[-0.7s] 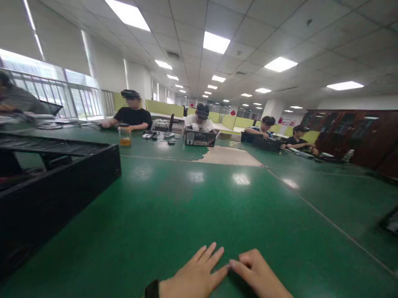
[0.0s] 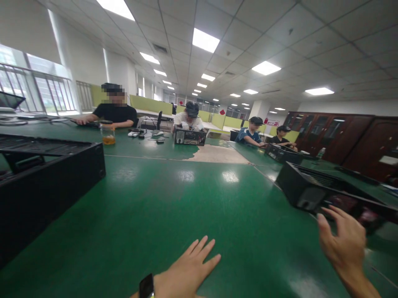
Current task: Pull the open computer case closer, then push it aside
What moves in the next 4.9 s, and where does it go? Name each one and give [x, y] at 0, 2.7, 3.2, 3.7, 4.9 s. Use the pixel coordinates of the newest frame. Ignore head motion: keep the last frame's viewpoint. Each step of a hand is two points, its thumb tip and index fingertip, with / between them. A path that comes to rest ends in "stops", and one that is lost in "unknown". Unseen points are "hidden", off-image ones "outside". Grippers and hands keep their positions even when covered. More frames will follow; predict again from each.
open black computer case with red board: [330, 197] hidden [295, 171] [256, 140] [256, 140]

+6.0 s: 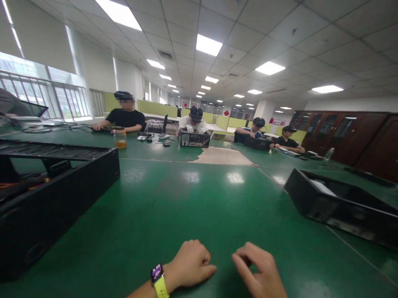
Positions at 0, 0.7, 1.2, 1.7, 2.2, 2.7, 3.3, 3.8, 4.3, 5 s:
open black computer case with teal fan: [342, 207] [271, 223] [243, 274] [237, 258] outside [256, 190] [259, 145] stops
left hand: [213, 268]/[199, 270] [216, 205]/[195, 213] unknown
right hand: [238, 258]/[240, 264] [257, 210]/[265, 215] [247, 239]/[244, 233] [241, 235]/[239, 233] [249, 249]/[241, 231] unknown

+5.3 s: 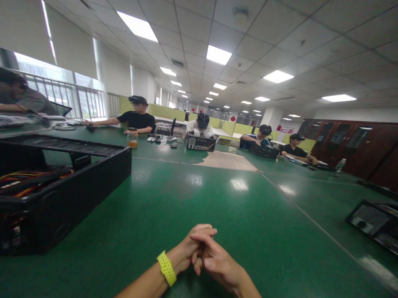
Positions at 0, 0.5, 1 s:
right hand: [205, 269]/[191, 239] [200, 247]/[193, 240] [203, 234]/[202, 252]

